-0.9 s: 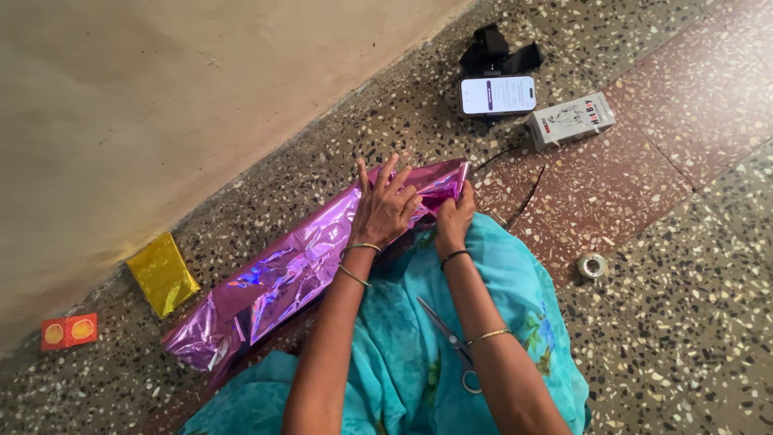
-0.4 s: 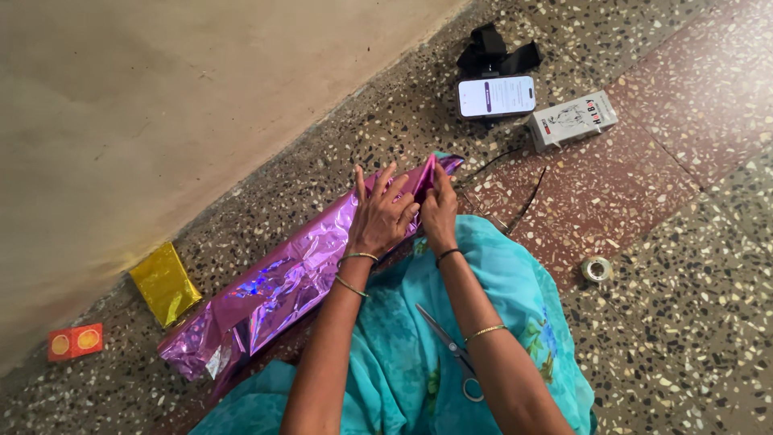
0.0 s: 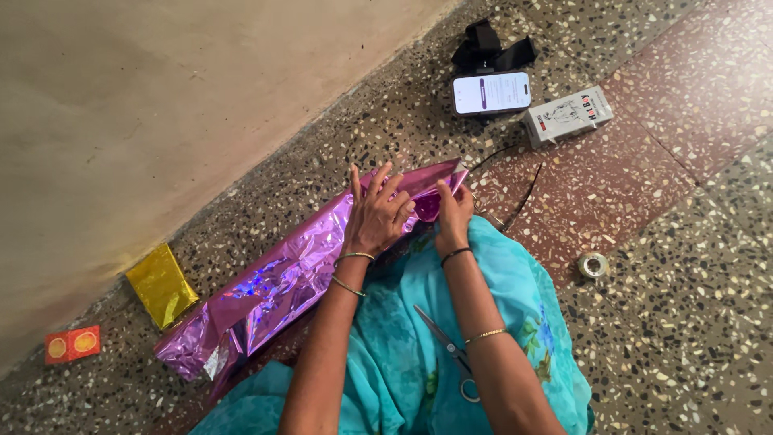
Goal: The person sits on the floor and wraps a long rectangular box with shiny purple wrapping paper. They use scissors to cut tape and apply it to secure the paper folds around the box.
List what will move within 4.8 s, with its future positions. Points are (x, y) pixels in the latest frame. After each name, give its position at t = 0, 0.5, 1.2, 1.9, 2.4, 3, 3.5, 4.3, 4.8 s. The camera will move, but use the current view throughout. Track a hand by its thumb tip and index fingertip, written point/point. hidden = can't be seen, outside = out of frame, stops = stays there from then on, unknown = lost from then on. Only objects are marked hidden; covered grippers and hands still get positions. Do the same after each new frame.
long box in shiny purple wrapping paper: (304, 263) (303, 264) (320, 251) (320, 256) stops
left hand: (413, 204)/(406, 202) (412, 202)/(403, 200) (412, 200)/(404, 166) (412, 201)/(403, 170) (418, 204)/(415, 191) (420, 204)/(411, 196) stops
right hand: (444, 183)/(447, 180) (464, 174)/(462, 152) (474, 145)/(475, 131) (424, 213)/(425, 195) (419, 212)/(409, 205) (427, 159)/(416, 137) (451, 167)/(446, 165) (427, 200)/(401, 167) (421, 198)/(398, 172)

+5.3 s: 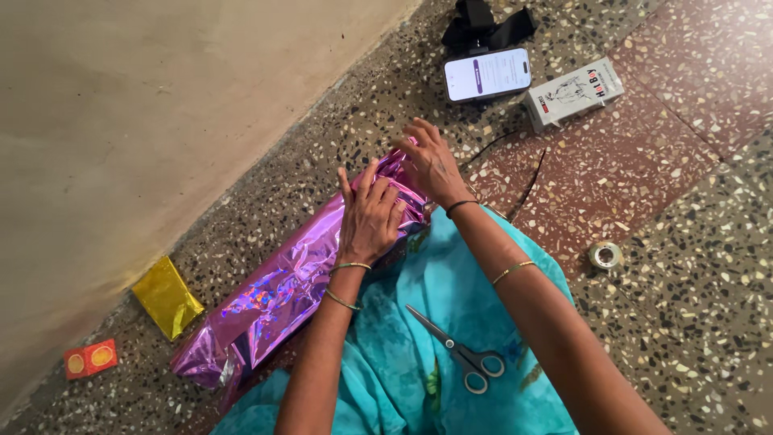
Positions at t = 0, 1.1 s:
right hand: (405, 163)/(395, 143) (417, 197)/(404, 186)

